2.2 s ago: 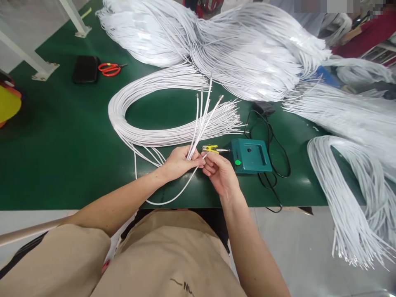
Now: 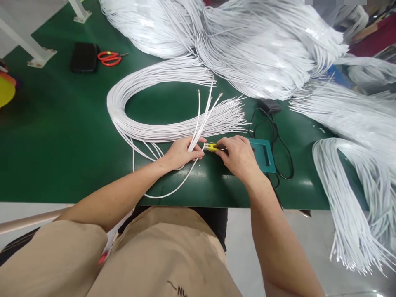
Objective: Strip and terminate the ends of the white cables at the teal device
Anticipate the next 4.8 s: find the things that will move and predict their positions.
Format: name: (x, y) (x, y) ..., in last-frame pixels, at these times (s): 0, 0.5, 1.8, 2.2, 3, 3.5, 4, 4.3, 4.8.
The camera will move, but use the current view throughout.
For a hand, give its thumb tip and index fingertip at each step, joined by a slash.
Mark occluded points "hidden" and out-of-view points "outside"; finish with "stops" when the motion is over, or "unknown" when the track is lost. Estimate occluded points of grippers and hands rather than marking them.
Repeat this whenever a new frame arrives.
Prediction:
small bunch of white cables: (190, 148) (191, 148) (193, 152) (188, 152) (185, 155) stops
left hand: (203, 154)/(205, 142) (201, 153)/(204, 141) (205, 154)/(204, 158) (201, 142)/(202, 145) (202, 151)/(191, 145) (204, 153)/(191, 149) (203, 154)/(190, 150) (203, 155)/(191, 150) (203, 154)/(208, 141)
right hand: (219, 149)/(218, 147) (221, 147)/(218, 148) (203, 156)/(203, 164) (206, 148)/(205, 160) (200, 145)/(203, 145) (207, 146)/(205, 151) (207, 147)/(205, 152) (208, 138)/(202, 149) (207, 147)/(204, 146)

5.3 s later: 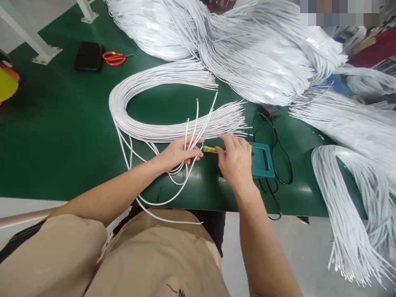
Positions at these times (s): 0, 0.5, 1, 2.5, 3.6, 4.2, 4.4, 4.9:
small bunch of white cables: (184, 159) (185, 160) (185, 161) (177, 164) (184, 160) stops
left hand: (203, 153)/(203, 143) (203, 155)/(203, 142) (203, 155)/(203, 144) (197, 142)/(188, 138) (204, 160)/(193, 153) (203, 159)/(207, 142) (203, 159)/(211, 147) (204, 160)/(213, 150)
right hand: (217, 147)/(214, 144) (222, 151)/(219, 152) (237, 146)/(242, 136) (185, 178)/(187, 187) (214, 137)/(205, 146) (211, 146)/(205, 148) (209, 149)/(206, 150) (208, 154)/(201, 157)

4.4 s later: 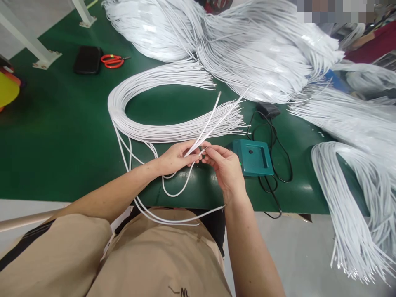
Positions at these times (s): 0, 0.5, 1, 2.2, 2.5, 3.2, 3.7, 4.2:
small bunch of white cables: (183, 159) (183, 159) (182, 160) (182, 164) (181, 165) (178, 166) (178, 176) (171, 177)
left hand: (201, 157)/(209, 145) (202, 158)/(211, 149) (201, 158)/(207, 146) (201, 156)/(203, 142) (201, 155)/(202, 143) (201, 152)/(199, 154) (204, 157)/(208, 151) (199, 153)/(194, 147)
right hand: (206, 148)/(204, 149) (206, 153)/(199, 155) (214, 146)/(209, 148) (222, 148)/(217, 152) (232, 143)/(236, 135) (190, 178)/(195, 188) (192, 155)/(192, 169) (188, 165)/(186, 174)

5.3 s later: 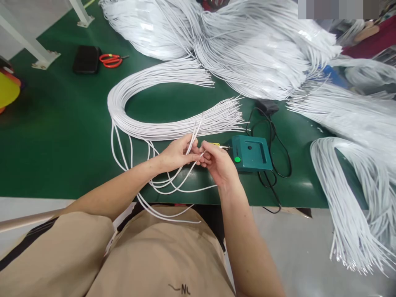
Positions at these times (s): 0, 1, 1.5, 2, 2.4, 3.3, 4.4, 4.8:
left hand: (203, 158)/(194, 148) (203, 150)/(204, 139) (202, 149)/(204, 138) (202, 152)/(203, 141) (199, 149)/(199, 138) (198, 142)/(202, 138) (201, 151)/(202, 133) (201, 152)/(206, 134)
right hand: (205, 140)/(203, 151) (220, 145)/(217, 145) (217, 149)/(214, 143) (223, 143)/(221, 136) (215, 149)/(214, 142) (195, 150)/(194, 159) (202, 143)/(200, 146) (204, 140)/(202, 148)

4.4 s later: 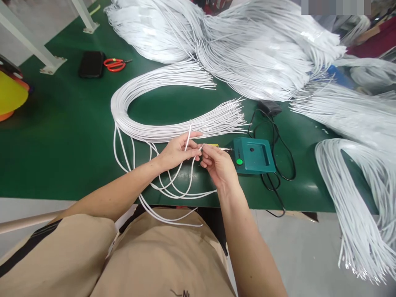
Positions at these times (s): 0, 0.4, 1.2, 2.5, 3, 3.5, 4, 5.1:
small bunch of white cables: (173, 179) (173, 180) (173, 180) (173, 180) (174, 185) (174, 188) stops
left hand: (203, 153)/(203, 136) (202, 155)/(207, 137) (202, 152)/(204, 143) (201, 151)/(199, 144) (205, 160)/(204, 160) (202, 155)/(200, 143) (202, 158)/(204, 134) (202, 155)/(202, 141)
right hand: (204, 146)/(201, 148) (205, 142)/(203, 151) (211, 149)/(208, 146) (208, 156)/(206, 152) (202, 145)/(203, 146) (201, 142)/(201, 147) (209, 136)/(202, 143) (219, 147)/(216, 148)

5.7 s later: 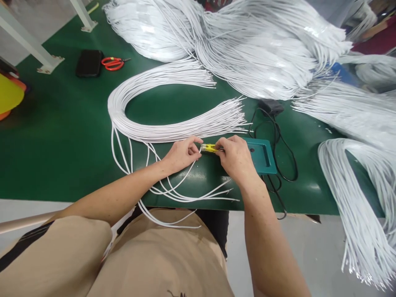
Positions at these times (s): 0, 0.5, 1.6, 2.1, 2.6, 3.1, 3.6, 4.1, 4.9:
small bunch of white cables: (172, 189) (172, 191) (161, 199) (150, 198) (150, 198) (144, 198) (164, 207) stops
U-shaped bundle of white cables: (117, 106) (117, 106) (98, 119) (108, 104) (93, 115) stops
thick bunch of white cables: hidden hidden hidden hidden (160, 109) (113, 38) (174, 177) (171, 174) (168, 172)
left hand: (200, 156)/(202, 144) (198, 153)/(199, 139) (157, 145)/(148, 131) (134, 113)/(125, 110) (174, 116)/(169, 112) (179, 44)/(189, 47) (208, 167)/(204, 167) (210, 163)/(204, 160) (207, 157)/(202, 155)
right hand: (222, 147)/(218, 147) (222, 149)/(221, 141) (194, 185)/(195, 186) (194, 185)/(195, 186) (195, 188)/(195, 188) (176, 200)/(178, 201) (224, 152)/(215, 159) (215, 151)/(212, 157) (210, 148)/(209, 152)

